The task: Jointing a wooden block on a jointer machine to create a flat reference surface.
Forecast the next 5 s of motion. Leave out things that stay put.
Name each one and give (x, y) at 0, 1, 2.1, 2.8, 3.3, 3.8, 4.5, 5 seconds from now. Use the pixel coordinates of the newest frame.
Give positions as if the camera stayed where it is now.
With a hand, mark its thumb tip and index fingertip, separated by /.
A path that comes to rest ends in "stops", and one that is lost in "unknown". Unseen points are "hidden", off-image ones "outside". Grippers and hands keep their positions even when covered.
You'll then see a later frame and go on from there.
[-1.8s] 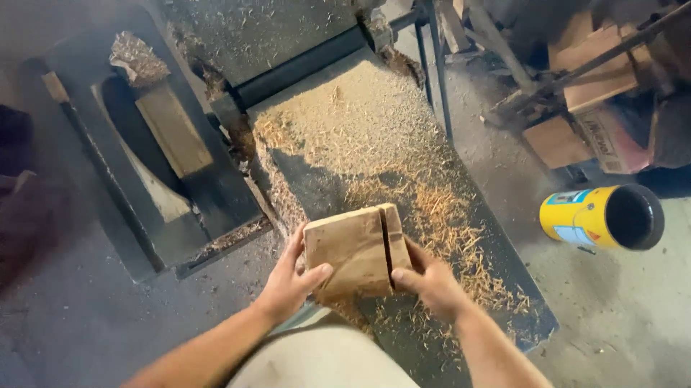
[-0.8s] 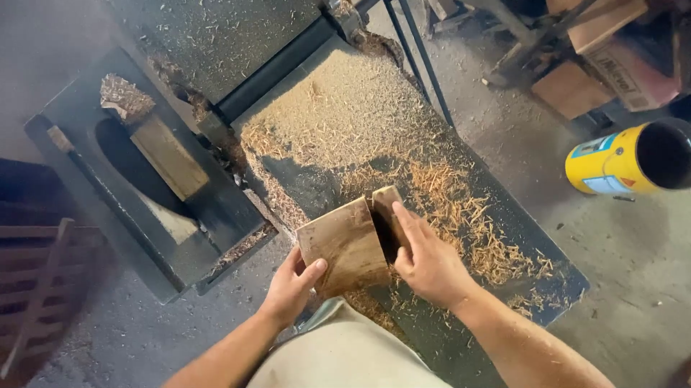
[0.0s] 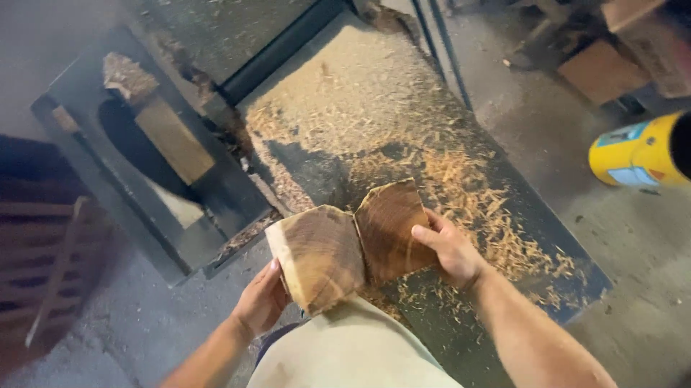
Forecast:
large angular wooden block: (316, 258) (336, 264) (364, 253) (375, 259) (378, 269) (379, 267) (368, 265) (325, 289)
thin wooden offcut slab: (394, 230) (444, 225) (487, 228) stops
left hand: (278, 263)/(298, 253) (300, 272)/(305, 282) (348, 300)/(334, 267) (355, 299)/(333, 227) (349, 310)/(328, 241) (345, 312)/(335, 234) (338, 307)/(326, 231) (302, 345)/(274, 254)
right hand: (412, 227)/(402, 214) (443, 241)/(441, 213) (378, 277)/(403, 246) (398, 301)/(424, 242) (407, 303)/(418, 253) (412, 310)/(425, 241) (415, 304)/(412, 235) (360, 360)/(360, 244)

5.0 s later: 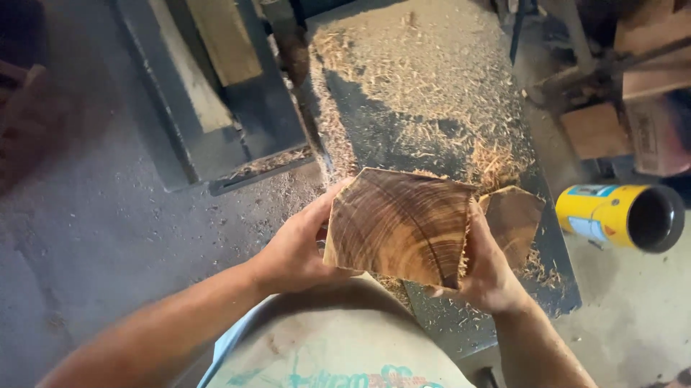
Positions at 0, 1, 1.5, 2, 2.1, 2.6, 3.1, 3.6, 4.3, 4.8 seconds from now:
large angular wooden block: (399, 226) (160, 337) outside (121, 378) (133, 372) (203, 326) (302, 283) (224, 316) (191, 252) (167, 189)
left hand: (363, 274)/(352, 178) (87, 338)/(169, 314) outside/(96, 382) outside/(126, 360) (58, 385)/(130, 354) (148, 368)/(153, 321) outside/(112, 308) (132, 285)/(175, 245) (122, 252)/(186, 226) (116, 188)/(154, 207)
right hand: (414, 303)/(450, 193) (200, 330)/(203, 278) outside/(101, 366) (147, 380)/(158, 345) (163, 373)/(177, 339) (238, 334)/(239, 298) (448, 290)/(450, 281) (280, 284)/(244, 289) (203, 285)/(219, 225) (172, 225)/(210, 179)

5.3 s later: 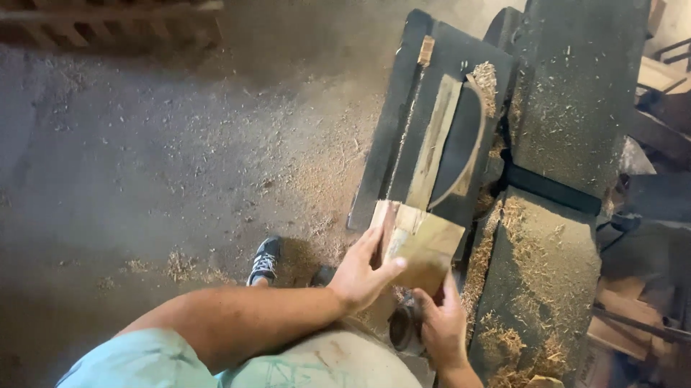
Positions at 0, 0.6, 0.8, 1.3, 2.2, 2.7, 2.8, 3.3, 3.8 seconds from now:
large angular wooden block: (417, 248) (423, 235) (428, 230) (436, 229) (440, 217) (427, 215) (426, 215) (428, 217) (411, 244)
left hand: (402, 258)/(387, 219) (411, 260)/(388, 216) (414, 255)/(395, 209) (431, 252)/(406, 211) (429, 237)/(409, 196) (403, 258)/(384, 218) (392, 256)/(382, 224) (405, 198)/(401, 164) (397, 251)/(391, 199)
right hand: (416, 291)/(446, 262) (425, 276)/(457, 251) (426, 271)/(458, 248) (424, 263)/(438, 262) (434, 252)/(446, 254) (435, 256)/(437, 255) (435, 255)/(437, 255) (427, 257)/(446, 241) (408, 291)/(422, 276)

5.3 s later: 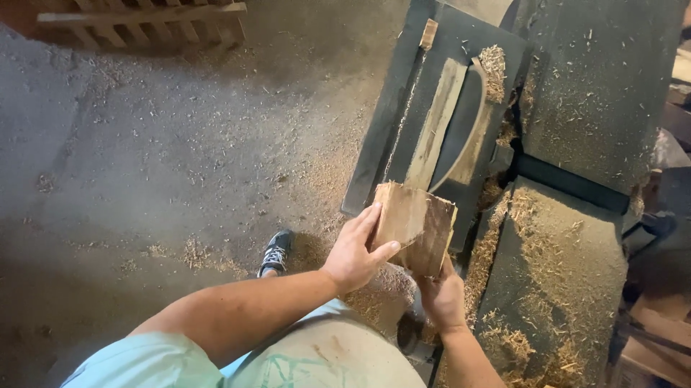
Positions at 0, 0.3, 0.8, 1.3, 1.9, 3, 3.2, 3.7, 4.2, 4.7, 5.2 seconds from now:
large angular wooden block: (413, 228) (413, 226) (413, 220) (413, 220) (412, 220) (414, 217) (417, 219) (424, 224) (436, 238) (421, 235) (424, 242)
left hand: (397, 244)/(377, 203) (396, 239)/(377, 200) (395, 233)/(378, 195) (396, 233)/(378, 194) (395, 235)/(378, 195) (398, 232)/(381, 193) (417, 232)/(393, 187) (410, 267)/(446, 225) (414, 252)/(447, 223) (399, 254)/(418, 214) (405, 254)/(435, 224)
right hand: (414, 269)/(427, 245) (414, 265)/(428, 242) (413, 262)/(428, 240) (416, 260)/(426, 239) (416, 255)/(427, 232) (418, 261)/(449, 227) (413, 258)/(448, 228) (427, 266)/(453, 231) (404, 281)/(420, 248) (467, 254)/(431, 219) (423, 259)/(412, 228)

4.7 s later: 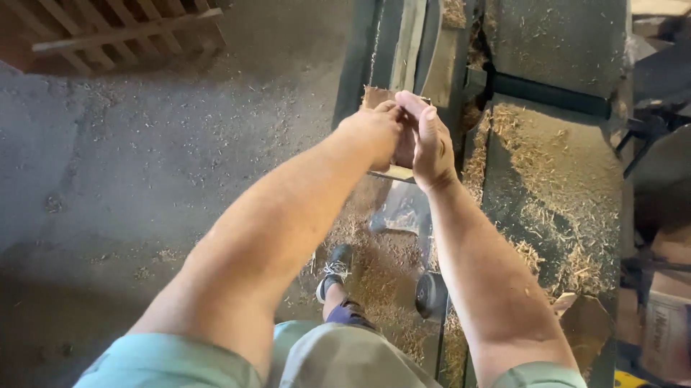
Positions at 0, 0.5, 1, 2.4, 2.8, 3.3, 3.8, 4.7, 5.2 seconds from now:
large angular wooden block: (395, 131) (397, 131) (395, 128) (398, 125) (403, 118) (397, 94) (392, 80) (394, 87) (399, 87)
left hand: (383, 169)/(396, 130) (386, 159)/(408, 123) (392, 151)/(408, 112) (394, 159)/(409, 125) (396, 163)/(415, 123) (381, 151)/(401, 110) (369, 109)/(382, 103) (364, 115)/(379, 116) (370, 116)/(380, 118)
right hand: (430, 110)/(395, 96) (391, 123)/(380, 108) (382, 127)/(385, 112) (370, 127)/(379, 113) (369, 125)/(380, 107) (370, 100)/(378, 84) (366, 91)/(375, 83) (365, 91)/(375, 82) (370, 90)/(379, 79)

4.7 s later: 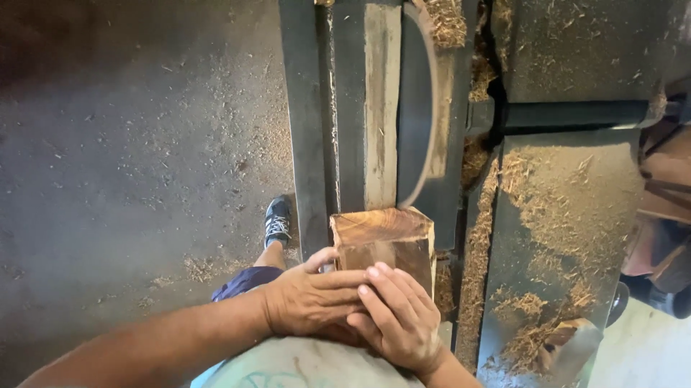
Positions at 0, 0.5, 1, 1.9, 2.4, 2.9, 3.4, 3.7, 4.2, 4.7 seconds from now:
large angular wooden block: (383, 259) (392, 267) (389, 257) (391, 268) (412, 321) (409, 329) (408, 319) (424, 334) (408, 309) (405, 301)
left hand: (353, 319)/(371, 298) (361, 322)/(373, 304) (352, 310)/(366, 304) (365, 317)/(381, 300) (396, 332)/(399, 317) (397, 340)/(412, 323) (373, 334)/(388, 306) (372, 306)/(365, 283) (397, 272)/(368, 249) (390, 265)/(365, 241)
right hand: (350, 319)/(360, 287) (358, 328)/(366, 296) (358, 324)/(365, 293) (362, 335)/(367, 303) (367, 375)/(379, 346) (374, 357)/(388, 335) (383, 367)/(390, 343) (380, 356)/(391, 333) (373, 368)/(394, 334) (363, 368)/(384, 335)

